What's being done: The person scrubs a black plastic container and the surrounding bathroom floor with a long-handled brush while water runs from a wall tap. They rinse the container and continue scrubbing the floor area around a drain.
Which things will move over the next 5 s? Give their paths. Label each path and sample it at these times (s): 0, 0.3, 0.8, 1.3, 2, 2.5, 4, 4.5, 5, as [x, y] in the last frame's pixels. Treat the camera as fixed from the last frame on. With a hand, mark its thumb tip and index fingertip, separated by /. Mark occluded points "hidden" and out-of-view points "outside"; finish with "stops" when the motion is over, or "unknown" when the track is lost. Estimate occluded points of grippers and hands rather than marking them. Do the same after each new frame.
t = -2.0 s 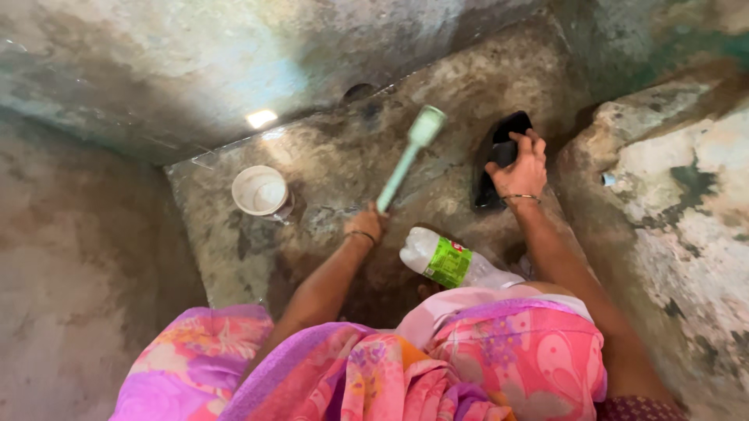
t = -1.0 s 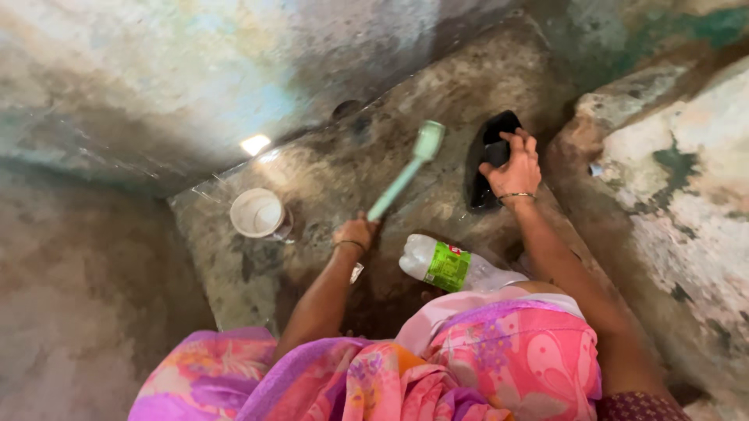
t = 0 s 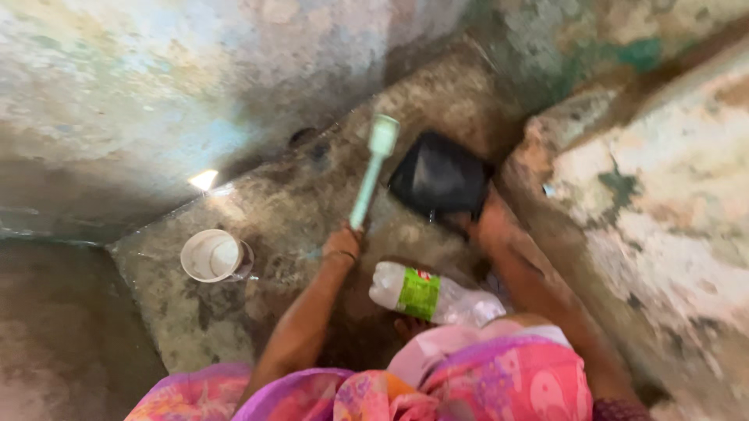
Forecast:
mint green long-handled scrub brush: [372, 173] [377, 177] [396, 194] [307, 220] [309, 235] [269, 232] [331, 217] [279, 216] [270, 250]
black plastic container: [440, 178] [440, 202] [475, 200] [480, 215] [486, 201] [410, 218] [418, 194] [405, 177] [345, 179]
left hand: [360, 227]/[346, 229] [352, 226]/[334, 223] [372, 248]/[357, 243] [301, 269]/[291, 268] [309, 282]/[299, 276] [275, 279]/[270, 278] [333, 270]/[317, 258] [303, 270]/[291, 274] [244, 316]/[242, 302]
right hand: [460, 221]/[487, 195] [475, 236]/[494, 217] [486, 211]/[497, 172] [491, 227]/[508, 181] [480, 200]/[498, 164] [421, 219]/[408, 182] [433, 207]/[458, 188] [425, 177]/[443, 161] [368, 177]/[388, 171]

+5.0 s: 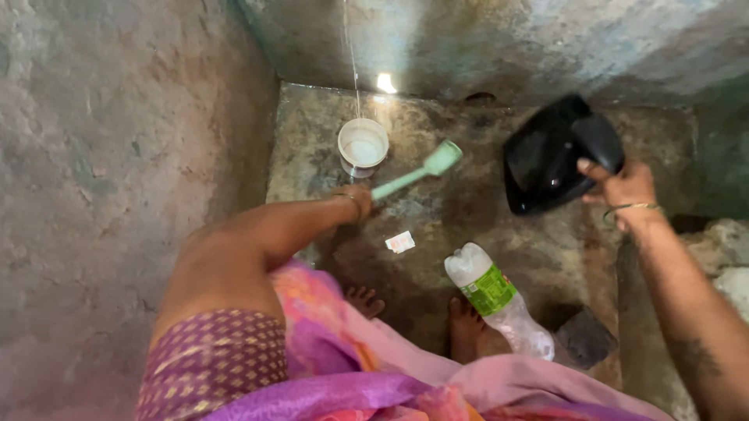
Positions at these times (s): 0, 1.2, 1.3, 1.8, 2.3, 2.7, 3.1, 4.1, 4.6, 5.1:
mint green long-handled scrub brush: [410, 178] [439, 184] [451, 179] [505, 185] [481, 183] [438, 194] [425, 190] [427, 157] [450, 147] [426, 151]
black plastic container: [559, 156] [400, 124] [400, 124] [400, 124] [400, 124] [403, 120] [382, 134] [340, 160] [327, 149] [326, 150]
small white plastic tub: [363, 146] [363, 146] [363, 146] [354, 151] [414, 211] [408, 212] stops
left hand: [356, 215]/[359, 203] [382, 194]/[383, 192] [363, 180]/[358, 163] [349, 169]/[352, 166] [420, 194]/[404, 168] [433, 182]/[417, 142] [421, 185]/[403, 153] [318, 172]/[301, 152] [304, 154]/[294, 141] [302, 151]/[291, 142]
right hand: [583, 165]/[595, 173] [437, 208]/[429, 209] [452, 206]/[450, 203] [516, 216]/[520, 200] [491, 218]/[498, 201] [456, 228]/[458, 212] [450, 226]/[440, 197] [460, 205]/[466, 186] [472, 194]/[473, 173] [458, 192]/[451, 170]

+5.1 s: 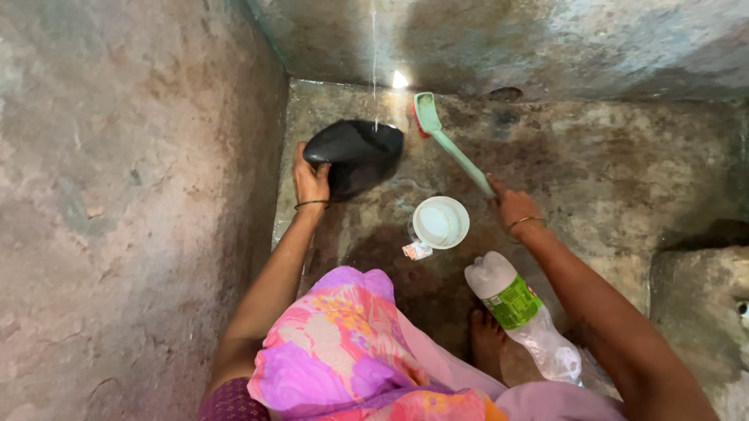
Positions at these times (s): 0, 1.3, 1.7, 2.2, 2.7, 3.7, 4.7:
mint green long-handled scrub brush: [456, 152] [475, 153] [542, 182] [613, 178] [595, 110] [579, 115] [619, 152]
black plastic container: [355, 157] [359, 142] stops
small white plastic tub: [439, 223] [439, 223] [439, 223] [429, 229] [489, 131] [512, 136] [483, 179]
left hand: [329, 157]/[317, 148] [353, 164]/[316, 131] [431, 239]/[438, 208] [426, 253]/[419, 244] [539, 104]/[519, 93] [565, 123]/[555, 96] [492, 208]/[503, 148]
right hand: [490, 197]/[483, 173] [510, 200]/[507, 187] [563, 236]/[565, 213] [637, 234]/[651, 234] [654, 166]/[658, 157] [622, 157]/[635, 150] [631, 201]/[634, 190]

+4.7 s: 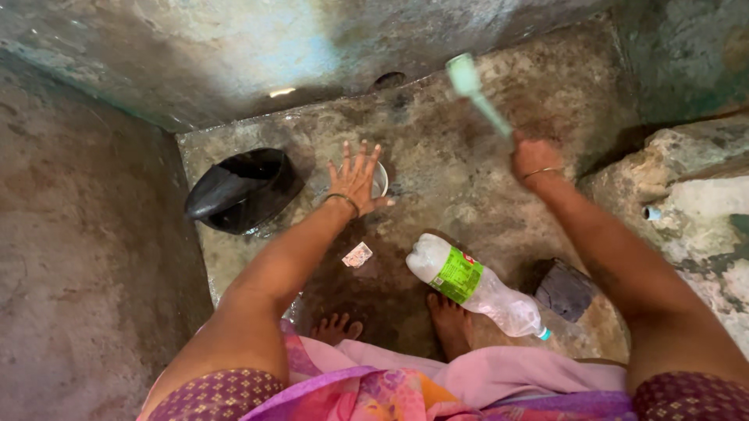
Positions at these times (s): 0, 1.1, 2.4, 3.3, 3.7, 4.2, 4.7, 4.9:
mint green long-handled scrub brush: [488, 109] [434, 165] [447, 173] [514, 113] [597, 62] [497, 98] [604, 63] [521, 89]
small white plastic tub: [366, 181] [361, 181] [373, 176] [373, 176] [410, 143] [441, 111] stops
left hand: [388, 205]/[375, 146] [371, 219]/[376, 152] [385, 203]/[378, 146] [388, 197]/[382, 145] [427, 167]/[416, 113] [466, 126]/[454, 79] [460, 129]/[453, 81] [459, 128]/[453, 80]
right hand: [515, 151]/[517, 138] [481, 211]/[480, 202] [493, 232]/[490, 211] [537, 165]/[540, 143] [601, 98]/[609, 97] [524, 158]/[529, 138] [587, 112]/[603, 101] [533, 159]/[542, 142]

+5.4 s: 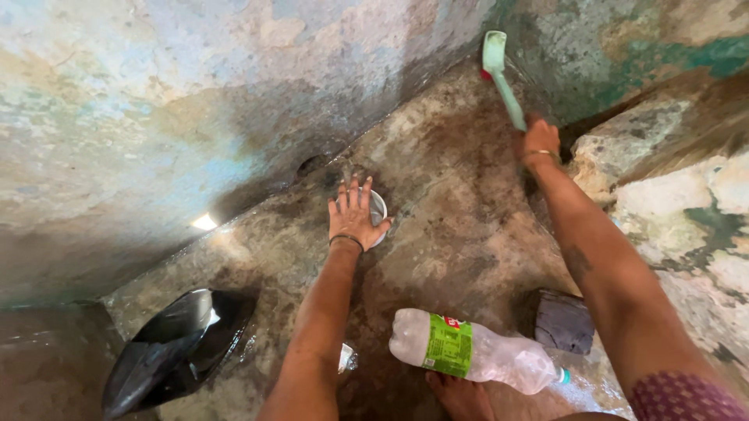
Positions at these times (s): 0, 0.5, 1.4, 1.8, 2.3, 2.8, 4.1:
mint green long-handled scrub brush: [504, 89] [434, 176] [511, 121] [441, 152] [515, 150] [537, 177] [431, 179]
small white plastic tub: [364, 215] [361, 187] [367, 170] [359, 164] [359, 169] [360, 171] [308, 314]
left hand: [390, 222]/[366, 175] [382, 204]/[382, 160] [383, 190]/[371, 146] [373, 190]/[370, 161] [373, 190]/[371, 166] [371, 194]/[369, 172] [337, 337]/[325, 329]
right hand: [515, 131]/[524, 119] [488, 224]/[484, 202] [524, 174]/[531, 161] [483, 227]/[478, 204] [518, 219]/[531, 195] [525, 249]/[544, 225] [458, 238]/[459, 211]

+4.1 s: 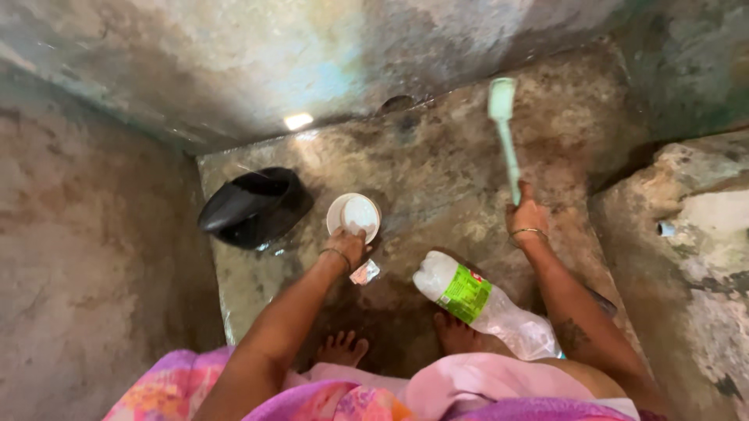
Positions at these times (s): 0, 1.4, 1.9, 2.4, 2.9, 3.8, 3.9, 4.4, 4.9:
mint green long-handled scrub brush: [508, 144] [485, 160] [404, 187] [440, 173] [492, 158] [512, 197] [487, 210] [521, 214] [450, 241]
left hand: [369, 248]/[361, 239] [375, 239]/[359, 181] [378, 240]/[360, 181] [378, 239]/[360, 180] [378, 238]/[360, 180] [385, 231]/[356, 179] [385, 229]/[356, 178] [381, 229]/[356, 176] [377, 233]/[357, 177]
right hand: [510, 207]/[521, 183] [499, 222]/[507, 198] [450, 245]/[449, 226] [463, 239]/[462, 210] [506, 225]/[510, 197] [518, 268]/[530, 237] [503, 285]/[510, 253] [549, 285]/[556, 255] [497, 309]/[496, 281]

